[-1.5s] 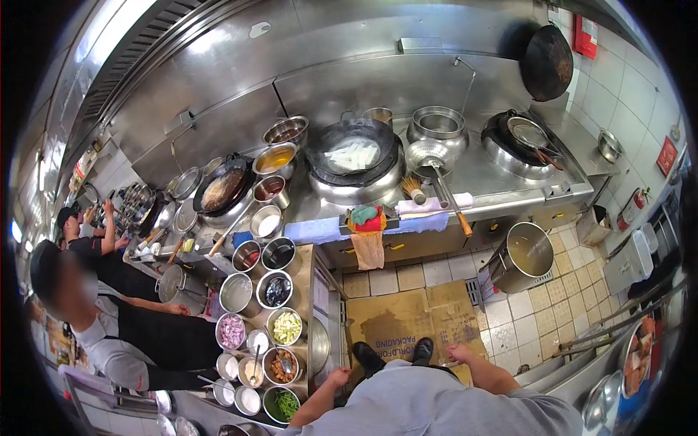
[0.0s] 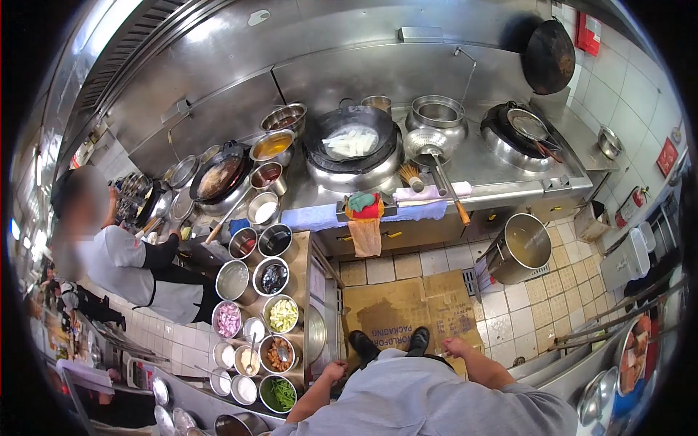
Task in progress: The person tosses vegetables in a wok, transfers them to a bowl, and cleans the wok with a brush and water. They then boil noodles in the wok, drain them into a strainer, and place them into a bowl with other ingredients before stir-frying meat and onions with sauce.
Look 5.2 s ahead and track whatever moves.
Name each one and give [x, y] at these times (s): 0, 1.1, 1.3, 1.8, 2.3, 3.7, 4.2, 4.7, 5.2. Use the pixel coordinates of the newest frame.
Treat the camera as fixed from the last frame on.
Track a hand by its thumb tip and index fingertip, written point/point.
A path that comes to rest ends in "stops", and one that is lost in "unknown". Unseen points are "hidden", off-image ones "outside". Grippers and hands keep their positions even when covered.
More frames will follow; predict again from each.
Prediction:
left hand: [348, 367]/[348, 366] [343, 365]/[346, 365] [343, 365]/[346, 364] [344, 366]/[345, 365] [344, 367]/[346, 366] [345, 365]/[347, 364] [342, 366]/[344, 369] [350, 355]/[351, 357] [363, 219]/[354, 208]
right hand: [442, 343]/[440, 344] [441, 340]/[439, 341] [441, 341]/[438, 341] [442, 342]/[438, 342] [439, 340]/[437, 342] [442, 341]/[438, 342] [441, 342]/[438, 343] [436, 364]/[441, 366] [488, 303]/[484, 304]

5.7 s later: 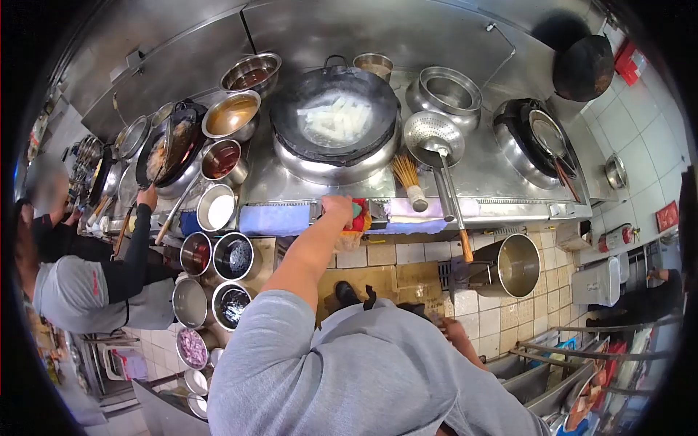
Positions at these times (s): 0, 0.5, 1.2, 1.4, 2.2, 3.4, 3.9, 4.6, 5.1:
green cloth: [354, 209] [329, 248] [311, 308] [311, 300] [320, 291] [324, 288] [326, 285] [321, 294] [320, 300]
steel ladle with wooden handle: [450, 194] [453, 174] [369, 94] [349, 107] [415, 157] [399, 179] [405, 135] [390, 131] [372, 138]
left hand: [350, 227]/[344, 201] [334, 250]/[337, 246] [319, 310]/[319, 311] [318, 301]/[316, 302] [327, 298]/[323, 300] [333, 293]/[326, 297] [334, 295]/[331, 294] [329, 303]/[323, 301] [327, 308]/[323, 305]
right hand: [444, 319]/[439, 319] [463, 224]/[464, 218] [390, 118]/[390, 120] [376, 128]/[376, 131] [427, 185]/[422, 179] [409, 214]/[406, 206] [424, 177]/[424, 170] [408, 161]/[410, 162] [414, 151]/[396, 153]

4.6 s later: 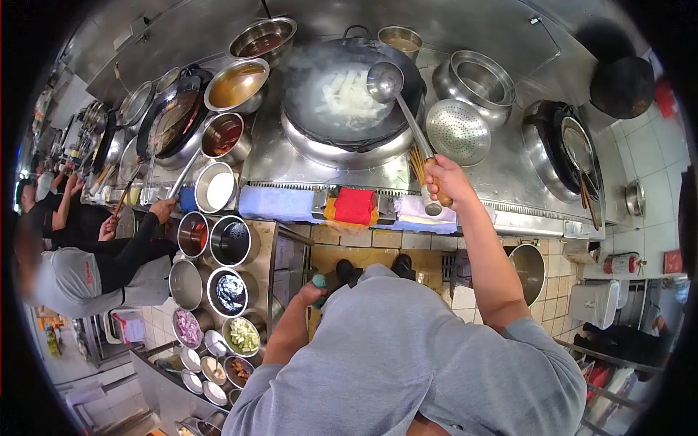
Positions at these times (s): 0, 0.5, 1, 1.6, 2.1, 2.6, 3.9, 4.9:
green cloth: [318, 282] [317, 289] [326, 274] [331, 269] [319, 280] [314, 293] [337, 144] [357, 185]
steel ladle with wooden handle: [411, 123] [390, 133] [527, 182] [518, 178] [405, 130] [402, 135] [519, 211] [412, 163]
black wok: [352, 93] [352, 93] [352, 93] [352, 93] [352, 93] [352, 93] [360, 88] [406, 116]
white flat noodles: [350, 98] [350, 98] [350, 98] [350, 98] [350, 98] [350, 98] [350, 98] [412, 128]
left hand: [326, 293]/[320, 289] [324, 298]/[320, 293] [333, 285]/[328, 279] [336, 281]/[330, 276] [326, 289]/[319, 289] [319, 307]/[320, 304] [345, 139]/[345, 142] [365, 178]/[363, 182]
right hand: [427, 166]/[429, 166] [437, 163]/[415, 162] [531, 234]/[526, 223] [507, 234]/[510, 220] [425, 182]/[425, 181] [450, 172]/[427, 169] [503, 273]/[510, 256] [434, 236]/[433, 207]

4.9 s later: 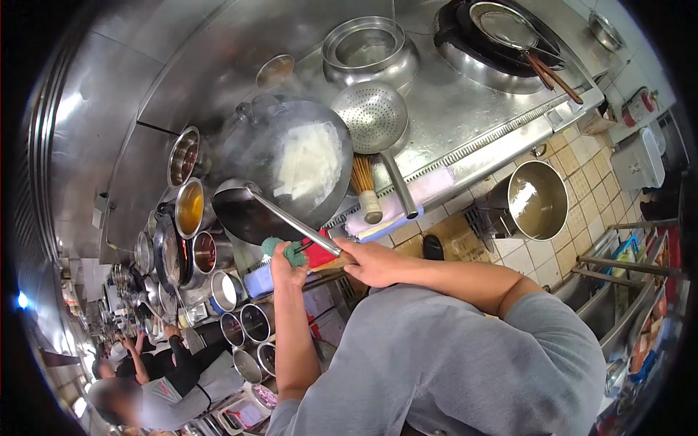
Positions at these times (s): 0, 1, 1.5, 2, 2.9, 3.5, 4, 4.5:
green cloth: [285, 251] [249, 190] [237, 175] [240, 207] [265, 226] [307, 295] [299, 314] [266, 229]
steel ladle with wooden handle: [289, 221] [284, 160] [292, 131] [410, 105] [280, 153] [185, 211] [196, 213] [270, 182]
black wok: [281, 169] [289, 119] [276, 90] [246, 138] [228, 188] [214, 199] [214, 199] [227, 185]
white flat noodles: [308, 161] [370, 124] stops
left hand: [286, 242]/[288, 244] [264, 188]/[258, 187] [253, 174]/[243, 168] [247, 196]/[248, 198] [267, 216]/[270, 218] [309, 290]/[315, 289] [297, 307]/[304, 307] [252, 220]/[268, 220]
right hand: [349, 266]/[341, 237] [329, 233]/[330, 199] [329, 210]/[333, 170] [491, 127]/[471, 109] [338, 219]/[342, 195] [208, 236]/[207, 233] [201, 229]/[202, 230] [295, 219]/[294, 211]

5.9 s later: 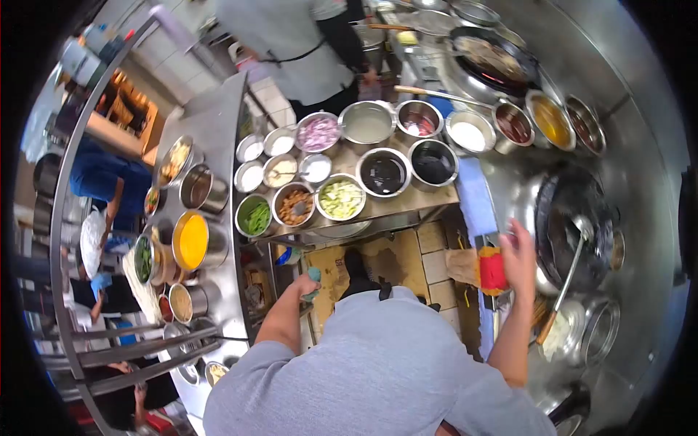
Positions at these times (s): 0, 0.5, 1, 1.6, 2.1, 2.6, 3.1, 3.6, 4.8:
green cloth: [312, 280] [300, 302] [296, 297] [295, 278] [325, 253] [424, 264] [463, 267] [500, 270] [500, 270]
steel ladle with wooden handle: [569, 275] [569, 275] [569, 275] [569, 275] [569, 275] [575, 279] [522, 353] hidden [592, 309]
handful of sliced red onion: hidden hidden [347, 135] [416, 114] [572, 240] stops
small steel bowl: [218, 374] [218, 374] [218, 374] [218, 374] [218, 374] [218, 374] [218, 374] [218, 374] [591, 219]
sliced meat and pale vegetable strips: [218, 374] [218, 374] [218, 374] [218, 374] [218, 374] [218, 374] [218, 374] [218, 374] [561, 193]
left hand: [320, 286]/[315, 285] [303, 303]/[300, 303] [299, 296]/[300, 296] [300, 284]/[298, 282] [331, 261]/[328, 260] [429, 274]/[430, 252] [498, 289]/[518, 267] [239, 337]/[242, 332] [559, 211]/[558, 206]
right hand: [501, 242]/[510, 223] [316, 145]/[314, 129] [315, 133]/[316, 123] [394, 89]/[395, 88] [602, 226]/[607, 226] [554, 313]/[555, 308] [568, 329]/[568, 321] [631, 218]/[628, 226] [549, 355]/[553, 349]

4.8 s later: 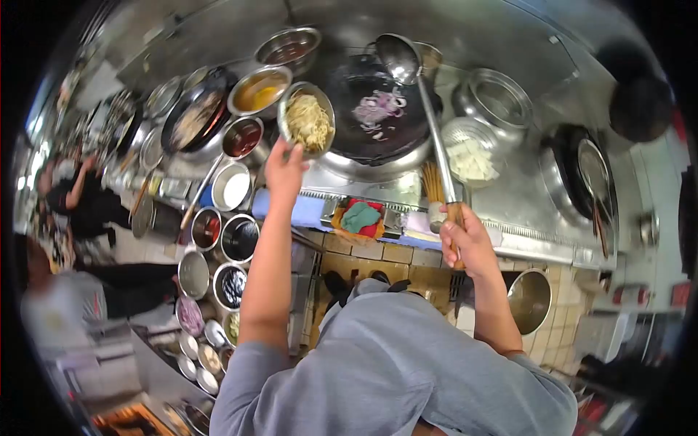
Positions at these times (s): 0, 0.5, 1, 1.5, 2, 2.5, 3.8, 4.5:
green cloth: [360, 217] [360, 217] [360, 217] [360, 217] [360, 217] [360, 217] [382, 212] [366, 221]
steel ladle with wooden handle: [432, 131] [444, 156] [365, 134] [232, 224] [230, 236] [311, 166] [379, 129] [379, 122]
black wok: [380, 109] [380, 109] [380, 109] [380, 109] [380, 109] [380, 109] [360, 136] [364, 118]
small steel bowl: [306, 120] [388, 81] [261, 241] outside outside hidden hidden hidden
sliced meat and pale vegetable strips: [308, 121] [379, 114] [379, 114] [379, 114] [379, 114] [379, 114] [355, 78] hidden
left hand: [300, 148]/[296, 147] [357, 102]/[355, 97] [262, 263]/[260, 254] outside [284, 396]/[287, 395] [326, 219]/[323, 209] [371, 205]/[363, 208] [373, 192]/[365, 195]
right hand: [445, 223]/[443, 212] [457, 241]/[466, 225] [393, 208]/[386, 198] [280, 246]/[273, 233] [250, 243]/[248, 243] [347, 236]/[343, 216] [413, 198]/[414, 169] [417, 185]/[413, 159]

